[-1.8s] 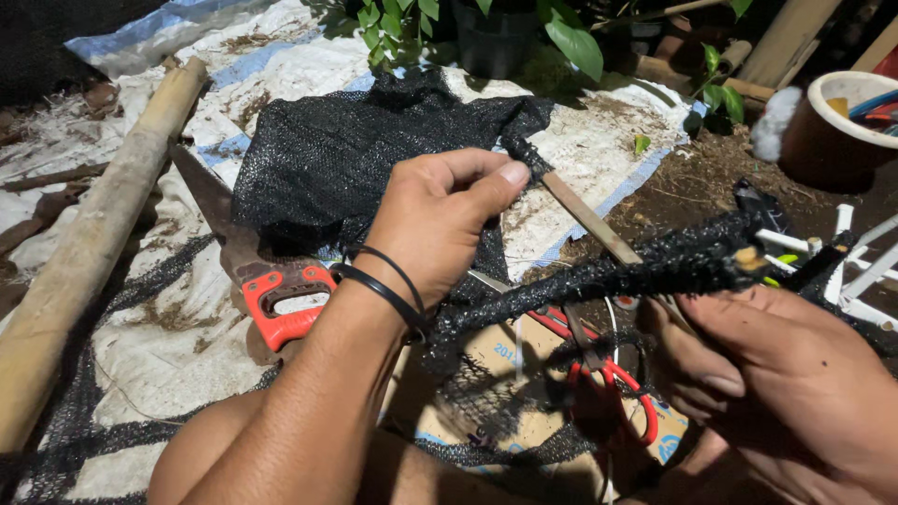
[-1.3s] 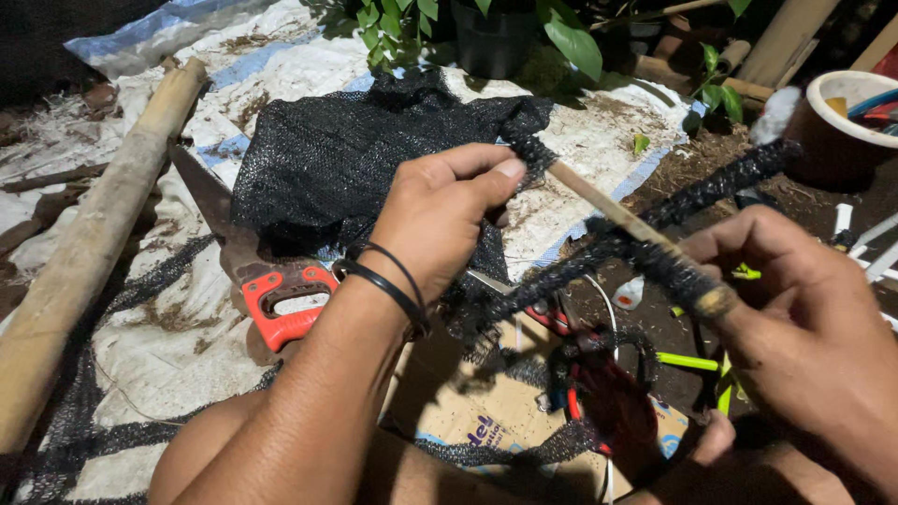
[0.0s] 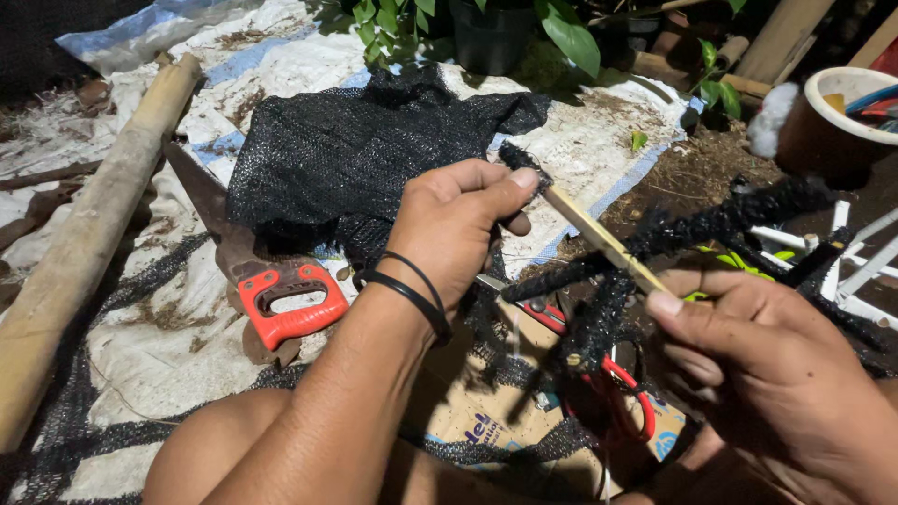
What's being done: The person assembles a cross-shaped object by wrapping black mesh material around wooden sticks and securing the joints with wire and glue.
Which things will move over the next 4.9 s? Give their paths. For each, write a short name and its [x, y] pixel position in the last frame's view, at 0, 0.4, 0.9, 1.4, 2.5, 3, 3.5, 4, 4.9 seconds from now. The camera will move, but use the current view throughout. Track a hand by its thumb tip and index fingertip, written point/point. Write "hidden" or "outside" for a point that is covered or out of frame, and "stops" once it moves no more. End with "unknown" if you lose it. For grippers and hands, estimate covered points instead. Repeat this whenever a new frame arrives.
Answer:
mesh-wrapped wooden cross: [620, 257] [616, 285] [595, 287] [576, 257] [779, 137] [781, 135] [758, 119] [708, 161] [677, 201]
long black mesh strip: [498, 358] [482, 393] [489, 367] [478, 327] [396, 191] [372, 155] [472, 299] [576, 134] [543, 305]
left hand: [529, 186]/[525, 202] [516, 249]/[521, 234] [497, 236]/[500, 238] [465, 217]/[475, 206] [260, 235]/[254, 263] [175, 302]/[171, 301] [274, 250]/[283, 231] [630, 63]/[536, 65] [572, 142]/[564, 153]
right hand: [657, 300]/[641, 308] [661, 301]/[661, 286] [636, 293]/[632, 307] [603, 284]/[621, 274] [789, 172]/[810, 175] [780, 169]/[804, 169] [782, 152]/[751, 163] [728, 185]/[752, 177] [703, 230]/[685, 243]

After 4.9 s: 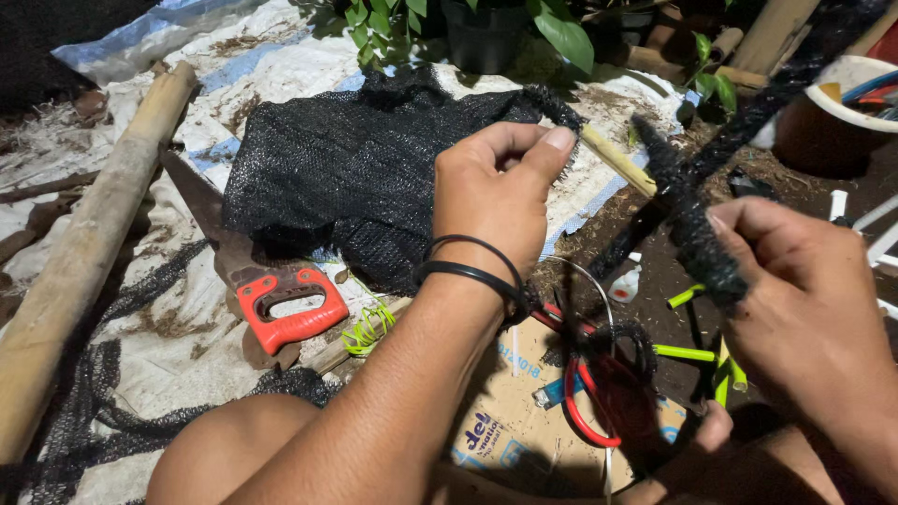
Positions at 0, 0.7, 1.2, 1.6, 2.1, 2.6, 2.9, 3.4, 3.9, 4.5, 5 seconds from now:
mesh-wrapped wooden cross: [673, 194] [630, 244] [639, 224] [647, 209] [648, 197] [620, 221] [628, 231] [614, 255] [627, 231] [617, 250] [610, 245]
long black mesh strip: [540, 302] [507, 318] [485, 318] [488, 321] [495, 301] [481, 326] [480, 333] [482, 349] [490, 335] [487, 349] [480, 349]
left hand: [567, 136]/[558, 148] [542, 176]/[543, 181] [537, 174]/[543, 172] [551, 202]/[555, 195] [550, 167]/[560, 174] [550, 177]/[563, 188] [547, 188]/[557, 198] [549, 209]/[548, 220] [556, 205]/[558, 202] [555, 209]/[553, 202] [546, 216]/[549, 217]
right hand: [701, 223]/[682, 236] [677, 265]/[658, 278] [668, 262]/[669, 253] [703, 234]/[721, 213] [687, 220]/[683, 247] [640, 263]/[635, 265] [659, 255]/[649, 260] [652, 247]/[671, 278] [659, 269]/[654, 280] [664, 282]/[651, 272] [641, 276]/[648, 270]

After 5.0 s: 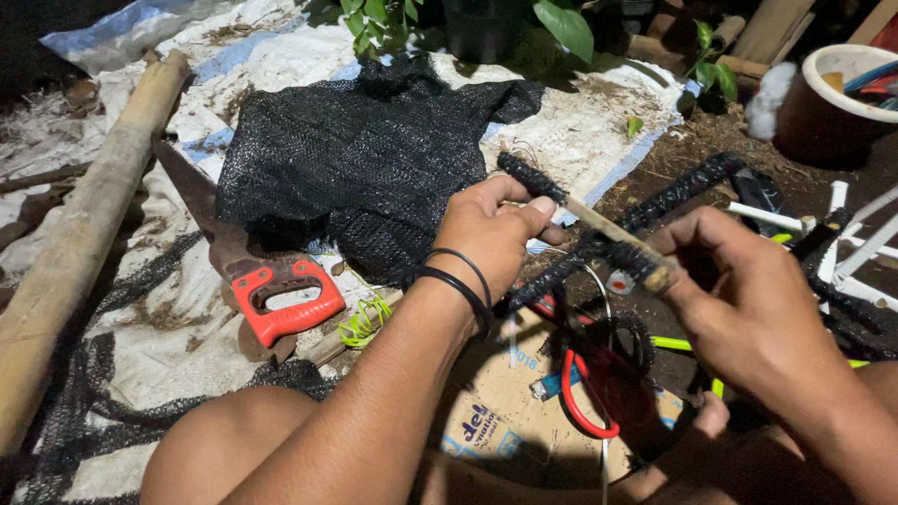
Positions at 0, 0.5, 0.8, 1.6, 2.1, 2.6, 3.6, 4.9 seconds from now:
mesh-wrapped wooden cross: [610, 238] [633, 241] [637, 231] [619, 235] [617, 250] [602, 259] [562, 276] [577, 255]
long black mesh strip: [480, 344] [556, 213] [558, 205] [560, 205] [555, 219] [550, 224] [258, 381] [231, 382]
left hand: [546, 209]/[548, 210] [552, 238]/[532, 232] [544, 221]/[537, 224] [545, 221]/[544, 218] [541, 227]/[532, 230] [550, 234]/[549, 232] [499, 251]/[503, 255] [528, 234]/[520, 241]
right hand: [641, 269]/[649, 263] [663, 258]/[679, 265] [666, 254]/[663, 264] [642, 262]/[658, 299] [649, 274]/[640, 293] [658, 272]/[635, 308] [593, 281]/[580, 285] [610, 275]/[583, 299]

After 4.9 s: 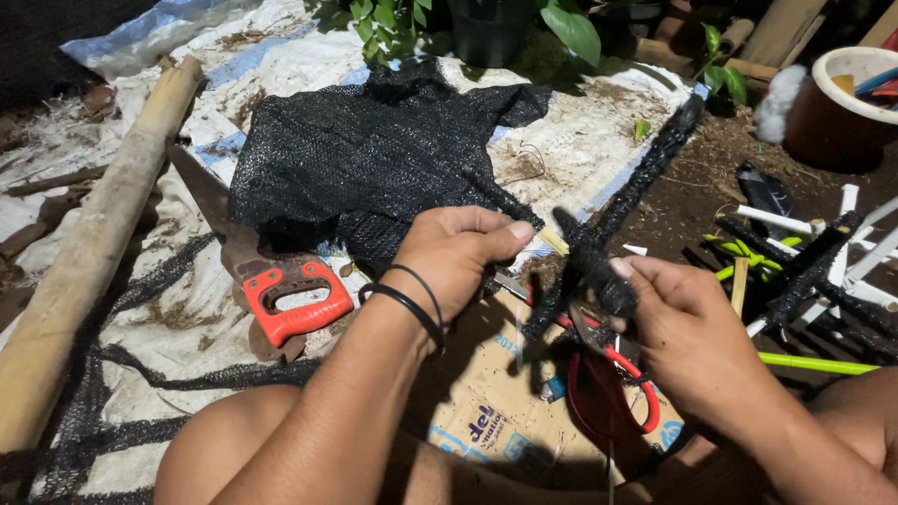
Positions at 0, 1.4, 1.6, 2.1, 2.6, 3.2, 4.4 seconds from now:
mesh-wrapped wooden cross: [581, 255] [582, 257] [585, 262] [585, 251] [581, 271] [598, 248] [587, 269]
long black mesh strip: [239, 379] [238, 363] [230, 361] [245, 362] [266, 365] [299, 374] [267, 371]
left hand: [531, 234]/[524, 241] [514, 241]/[525, 231] [526, 246]/[532, 245] [555, 223]/[548, 216] [532, 253]/[540, 258] [535, 250]/[532, 259] [539, 257]/[530, 260]
right hand: [614, 276]/[587, 299] [620, 278]/[607, 284] [626, 275]/[611, 283] [624, 277]/[627, 302] [602, 305]/[587, 309] [639, 268]/[625, 292] [632, 290]/[614, 297]

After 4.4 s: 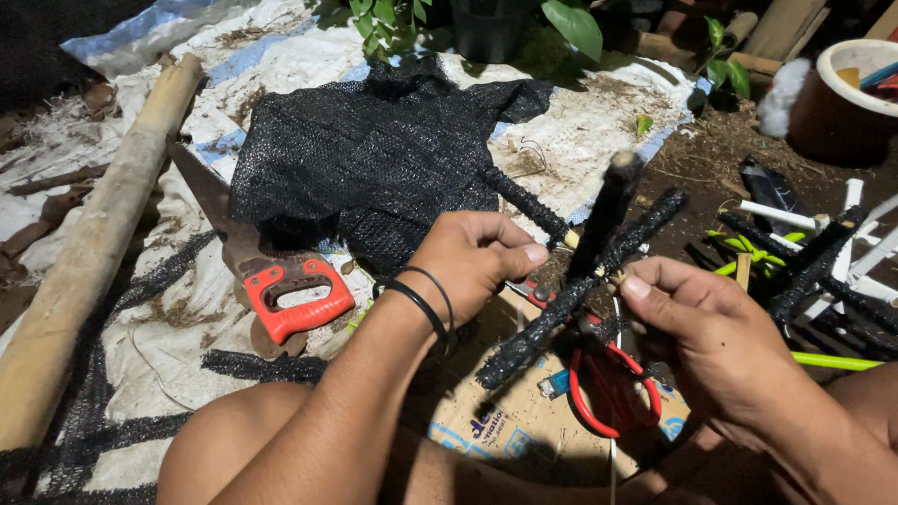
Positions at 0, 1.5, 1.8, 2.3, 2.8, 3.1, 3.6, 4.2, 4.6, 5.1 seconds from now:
mesh-wrapped wooden cross: [592, 267] [585, 260] [590, 242] [608, 240] [612, 237] [593, 257] [565, 272] [603, 222] [600, 226] [605, 237]
long black mesh strip: [274, 369] [444, 386] [470, 379] [506, 352] [497, 373] [514, 387] [517, 399] [510, 387] [492, 397] [476, 380]
left hand: [543, 255]/[535, 258] [541, 247]/[534, 255] [544, 256]/[545, 253] [557, 239]/[550, 238] [560, 246]/[565, 234] [558, 256]/[556, 269] [541, 258]/[532, 287] [564, 242]/[549, 241] [556, 245]/[554, 250] [557, 239]/[561, 248]
right hand: [638, 288]/[620, 295] [627, 285]/[642, 282] [640, 272]/[650, 253] [656, 254]/[658, 247] [663, 246]/[659, 258] [647, 270]/[637, 306] [583, 329]/[593, 300] [648, 263]/[675, 253] [652, 260]/[662, 256] [654, 251]/[655, 259]

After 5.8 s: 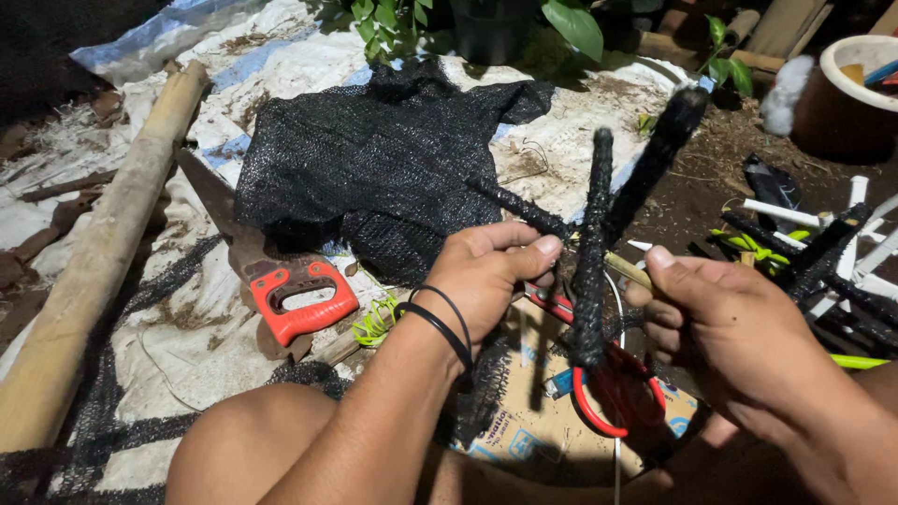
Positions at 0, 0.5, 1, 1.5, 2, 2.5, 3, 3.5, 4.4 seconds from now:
mesh-wrapped wooden cross: [592, 250] [572, 254] [581, 252] [598, 241] [618, 214] [611, 214] [569, 240] [597, 227] [608, 217]
long black mesh strip: [487, 386] [493, 392] [470, 379] [487, 357] [504, 373] [526, 363] [529, 377] [500, 364] [514, 340]
left hand: [557, 245]/[558, 256] [550, 242]/[541, 270] [541, 247]/[547, 253] [557, 247]/[552, 251] [562, 222]/[580, 213] [583, 203]/[574, 224] [554, 219]/[542, 247] [560, 224]/[550, 217] [558, 227]/[556, 211]
right hand: [662, 256]/[640, 298] [611, 302]/[634, 284] [635, 272]/[656, 265] [652, 254]/[654, 243] [679, 224]/[674, 227] [677, 224]/[662, 266] [597, 292]/[607, 261] [650, 254]/[662, 240] [668, 244]/[675, 233]

